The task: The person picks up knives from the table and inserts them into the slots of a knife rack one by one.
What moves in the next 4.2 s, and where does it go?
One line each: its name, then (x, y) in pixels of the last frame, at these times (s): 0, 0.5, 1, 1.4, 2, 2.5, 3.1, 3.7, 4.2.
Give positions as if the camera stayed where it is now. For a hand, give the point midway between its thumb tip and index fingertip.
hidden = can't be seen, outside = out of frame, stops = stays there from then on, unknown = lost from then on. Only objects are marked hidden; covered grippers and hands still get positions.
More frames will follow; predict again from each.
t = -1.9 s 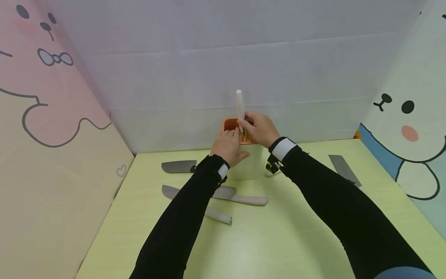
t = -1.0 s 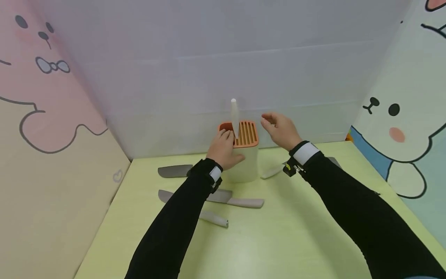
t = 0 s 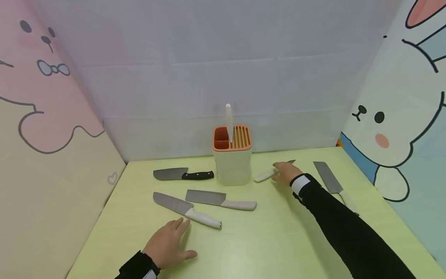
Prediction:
small paring knife with cream handle: (272, 172) (270, 172) (273, 185) (277, 199) (277, 203) (277, 196) (266, 158) (248, 126) (237, 115)
left hand: (192, 237) (196, 248) (196, 249) (196, 249) (196, 248) (193, 242) (216, 186) (230, 164) (238, 160)
right hand: (272, 171) (271, 176) (274, 183) (283, 188) (281, 189) (281, 174) (263, 138) (247, 122) (242, 116)

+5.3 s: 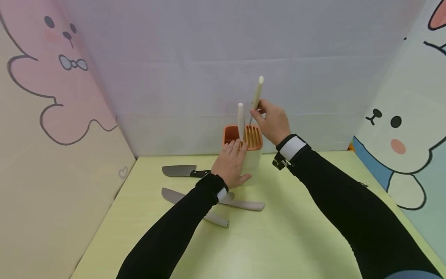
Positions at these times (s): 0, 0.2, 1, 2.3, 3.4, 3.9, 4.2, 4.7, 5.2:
small paring knife with cream handle: (254, 106) (254, 105) (250, 115) (246, 121) stops
right hand: (250, 109) (249, 109) (246, 120) (244, 126) (246, 124) (279, 124) (281, 143) (256, 194) (253, 205)

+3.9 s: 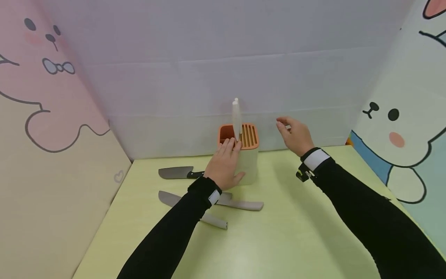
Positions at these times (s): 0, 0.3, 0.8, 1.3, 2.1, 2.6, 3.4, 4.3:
rectangular-bladed knife with pale pink handle: (227, 200) (227, 200) (227, 200) (227, 200) (231, 198) (242, 194) (258, 186) (277, 159)
left hand: (242, 157) (225, 158) (220, 193) (223, 206) (221, 204) (204, 193) (210, 180) (238, 183)
right hand: (275, 122) (278, 141) (254, 194) (251, 205) (256, 206) (269, 204) (292, 193) (293, 143)

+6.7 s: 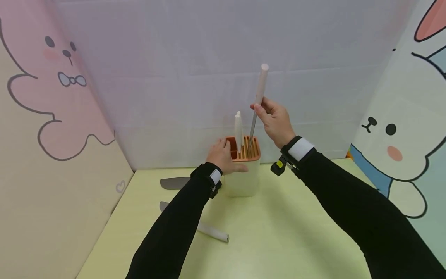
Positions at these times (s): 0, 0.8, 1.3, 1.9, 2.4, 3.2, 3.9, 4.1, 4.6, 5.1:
rectangular-bladed knife with pale pink handle: (256, 112) (249, 121) (248, 123) (248, 132) (247, 136) stops
left hand: (238, 154) (242, 155) (242, 155) (242, 155) (242, 155) (242, 155) (237, 153) (224, 155) (202, 180) (207, 184)
right hand: (254, 102) (245, 114) (244, 123) (243, 135) (244, 138) (243, 141) (256, 140) (265, 146) (270, 198) (272, 210)

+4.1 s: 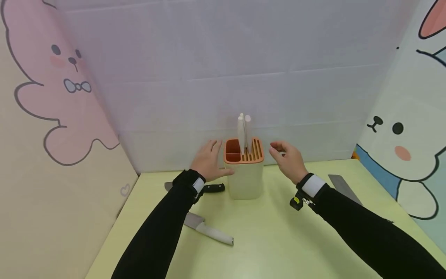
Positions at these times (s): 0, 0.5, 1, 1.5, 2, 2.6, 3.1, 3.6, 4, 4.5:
black-handled knife: (207, 188) (207, 188) (207, 188) (195, 188) (196, 187) (196, 187) (189, 187) (188, 198) (217, 208) (242, 207)
left hand: (227, 157) (206, 182) (211, 187) (210, 188) (208, 193) (208, 193) (206, 191) (210, 198) (239, 208) (264, 207)
right hand: (269, 148) (275, 200) (277, 212) (277, 216) (276, 217) (277, 219) (277, 220) (276, 215) (267, 205) (270, 200)

